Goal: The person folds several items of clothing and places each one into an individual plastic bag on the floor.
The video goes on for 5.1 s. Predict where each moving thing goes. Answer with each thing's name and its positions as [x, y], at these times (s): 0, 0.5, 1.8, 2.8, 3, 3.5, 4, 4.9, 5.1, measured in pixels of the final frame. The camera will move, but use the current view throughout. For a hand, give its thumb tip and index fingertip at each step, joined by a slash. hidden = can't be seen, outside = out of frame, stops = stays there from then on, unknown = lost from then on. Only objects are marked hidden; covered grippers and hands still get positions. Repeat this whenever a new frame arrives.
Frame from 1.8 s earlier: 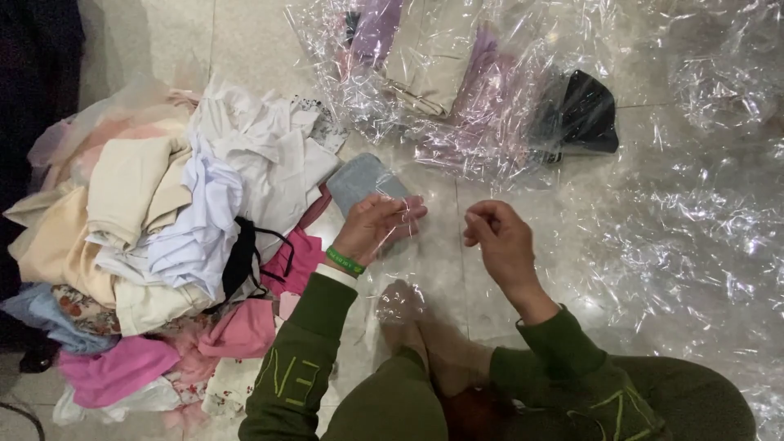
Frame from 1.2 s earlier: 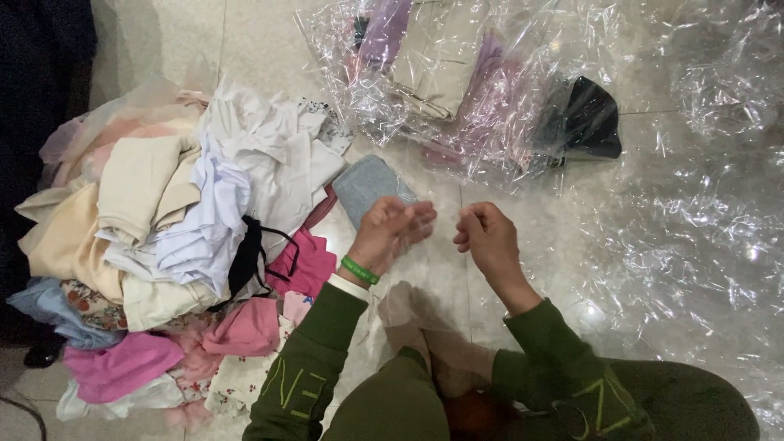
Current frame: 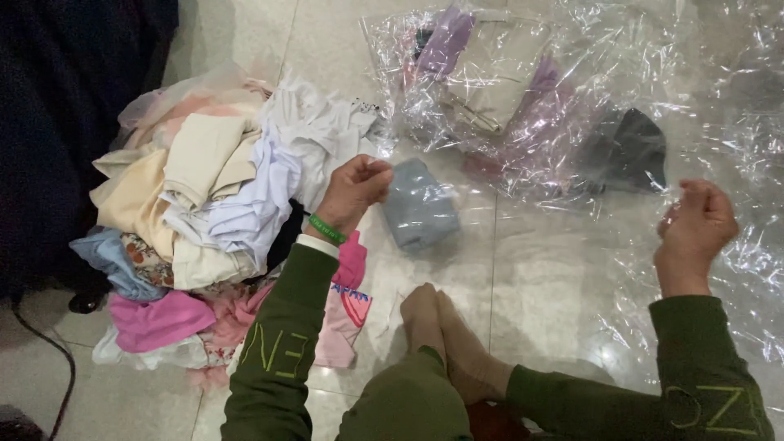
folded blue-grey garment: [418, 206] [418, 206] [418, 206] [418, 206] [407, 203] [560, 258] [479, 260] [430, 203] [430, 203]
clear plastic bag: [527, 202] [575, 195] [563, 165] [293, 158] [308, 169] [336, 219] [415, 242] [441, 248] [443, 253]
left hand: [391, 175]/[379, 172] [396, 152]/[444, 178] [589, 22]/outside [360, 137]/[343, 109] [372, 169]/[373, 159] [428, 205]/[426, 204] [496, 267]/[496, 265] [401, 244]/[402, 236] [378, 254]/[375, 260]
right hand: [696, 186]/[681, 186] [729, 183]/[725, 185] [621, 81]/[621, 26] [440, 212]/[460, 187] [410, 216]/[442, 189] [584, 329]/[580, 280] [491, 274]/[488, 253] [514, 333]/[514, 336] [559, 332]/[554, 346]

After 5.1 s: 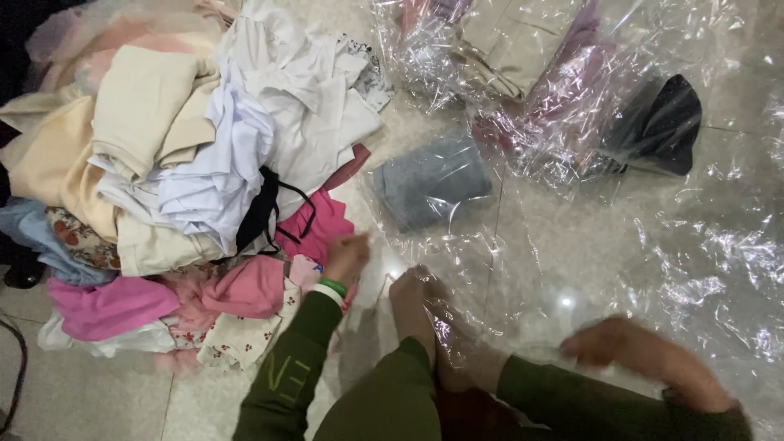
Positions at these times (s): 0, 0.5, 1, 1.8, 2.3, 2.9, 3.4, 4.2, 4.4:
folded blue-grey garment: [431, 183] [428, 191] [439, 264] [450, 242] [449, 246] [460, 196] [447, 250] [448, 255] [442, 247]
clear plastic bag: [441, 239] [453, 253] [454, 289] [460, 292] [460, 290] [465, 209] [445, 262] [447, 262] [444, 255]
left hand: [368, 237]/[364, 244] [396, 260]/[392, 253] [343, 221]/[350, 199] [361, 264]/[365, 257] [358, 265]/[369, 249] [349, 186]/[364, 204] [354, 290]/[361, 302] [355, 267]/[359, 287] [365, 268]/[366, 290]
right hand: [568, 342]/[559, 351] [534, 250]/[523, 239] [594, 240]/[584, 214] [573, 274]/[561, 264] [583, 271]/[563, 256] [600, 216]/[583, 224] [528, 309]/[521, 313] [542, 288]/[531, 298] [540, 287]/[529, 299]

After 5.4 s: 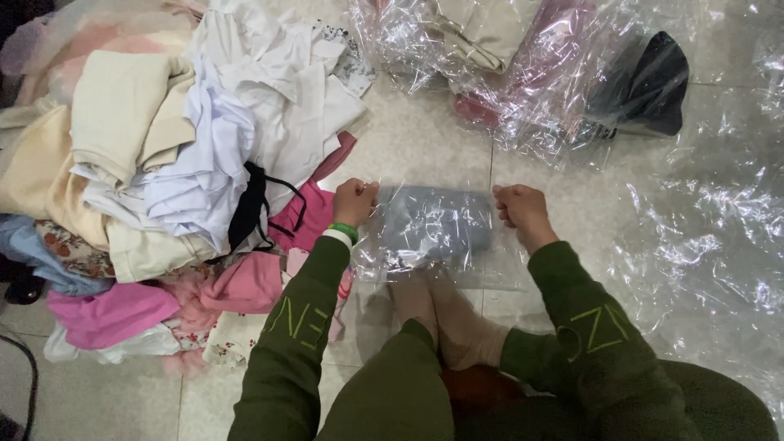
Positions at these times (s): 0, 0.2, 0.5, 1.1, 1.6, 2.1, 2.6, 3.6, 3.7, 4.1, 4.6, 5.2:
folded blue-grey garment: [435, 225] [432, 227] [431, 228] [434, 223] [433, 223] [437, 222] [434, 229] [680, 69] outside outside [348, 70] [348, 70]
clear plastic bag: [435, 235] [432, 238] [428, 236] [433, 236] [431, 233] [437, 228] [433, 237] [688, 80] outside [369, 1] [362, 72] [362, 72]
cream knit garment: [131, 113] [131, 113] [131, 113] [131, 113] [131, 113] [131, 113] [131, 113] [131, 113] [131, 113] [131, 113] [131, 113] [51, 118]
left hand: [377, 185]/[370, 194] [368, 203]/[368, 209] [371, 201]/[367, 211] [372, 196]/[367, 210] [371, 198]/[370, 207] [432, 219]/[437, 193] [405, 216]/[384, 195] [455, 248]/[468, 240] [453, 264]/[456, 260] [403, 234]/[409, 232] [266, 96]/[251, 64] [5, 91]/[10, 88]
right hand: [495, 190]/[497, 198] [487, 207]/[491, 213] [486, 211]/[500, 214] [492, 203]/[493, 222] [506, 207]/[499, 217] [429, 217]/[427, 200] [472, 220]/[480, 200] [747, 135]/[726, 156] outside outside [362, 88]/[362, 47] [384, 208]/[378, 194]

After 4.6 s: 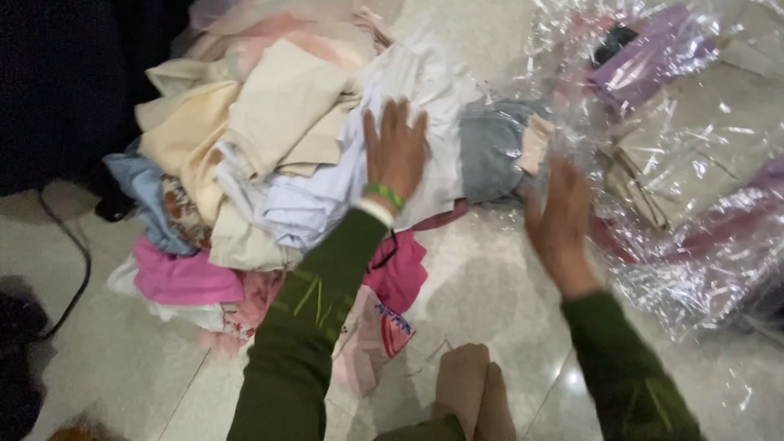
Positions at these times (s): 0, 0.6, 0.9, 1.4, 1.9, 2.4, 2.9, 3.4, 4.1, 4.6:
cream knit garment: [292, 108] [282, 158] [428, 308] [546, 316] [568, 312] [713, 366] outside [700, 424] [506, 359] [501, 315]
left hand: [421, 147]/[424, 114] [250, 113]/[253, 110] [417, 263]/[449, 223] [450, 272]/[436, 250] [498, 271]/[493, 260] [632, 290]/[591, 272] outside [662, 439]/[649, 408] [491, 404]/[494, 388] [487, 327]/[466, 312]
right hand: [522, 186]/[547, 153] [504, 332]/[499, 306] [560, 340]/[572, 302] [553, 355]/[582, 325] [643, 329]/[647, 319] outside outside outside outside/[501, 437] [532, 320]/[548, 307]

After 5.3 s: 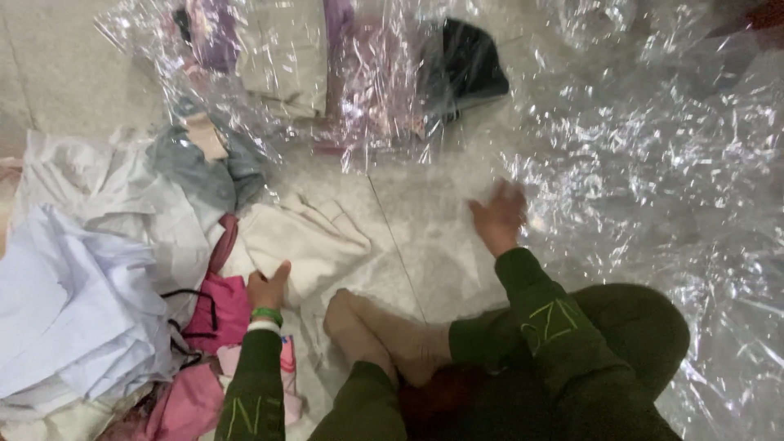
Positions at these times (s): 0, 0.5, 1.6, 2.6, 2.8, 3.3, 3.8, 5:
cream knit garment: [306, 243] [282, 247] stops
clear plastic bag: [576, 208] [533, 219] [412, 241] [282, 248] [274, 235] [323, 204] [306, 133] [284, 259]
left hand: [288, 263]/[267, 269] [338, 247]/[308, 234] [247, 250]/[251, 246] [119, 252]/[118, 242] [141, 250]/[134, 233] [176, 252]/[194, 240] [202, 237]/[211, 240] [256, 272]/[256, 241]
right hand: [468, 200]/[505, 183] [439, 233]/[443, 239] [500, 194]/[484, 188] [382, 128]/[378, 123] [404, 82]/[402, 84] [456, 86]/[453, 84] [479, 104]/[472, 127] [302, 280]/[319, 219]

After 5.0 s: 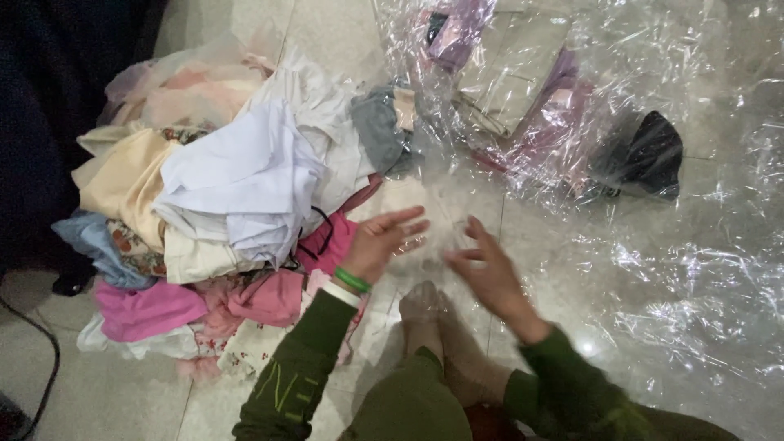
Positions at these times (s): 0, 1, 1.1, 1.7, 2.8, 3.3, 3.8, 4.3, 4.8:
cream knit garment: [419, 220] [419, 220] [419, 220] [427, 243] [500, 302] [506, 310] [500, 314] [494, 299] [506, 287]
clear plastic bag: [459, 233] [404, 316] [352, 265] [311, 148] [411, 239] [413, 234] [417, 229] [407, 226] [439, 239]
left hand: [407, 232]/[419, 209] [350, 231]/[383, 218] [287, 219]/[311, 214] [334, 179]/[333, 173] [467, 275]/[453, 282] [472, 275]/[479, 261] [475, 276]/[493, 262] [453, 264]/[449, 253] [474, 289]/[482, 278]
right hand: [440, 259]/[470, 220] [369, 277]/[346, 255] [402, 248]/[384, 204] [426, 251]/[443, 238] [506, 313]/[521, 292] [507, 300]/[509, 267] [495, 301]/[494, 275] [491, 283]/[496, 266] [505, 269]/[512, 252]

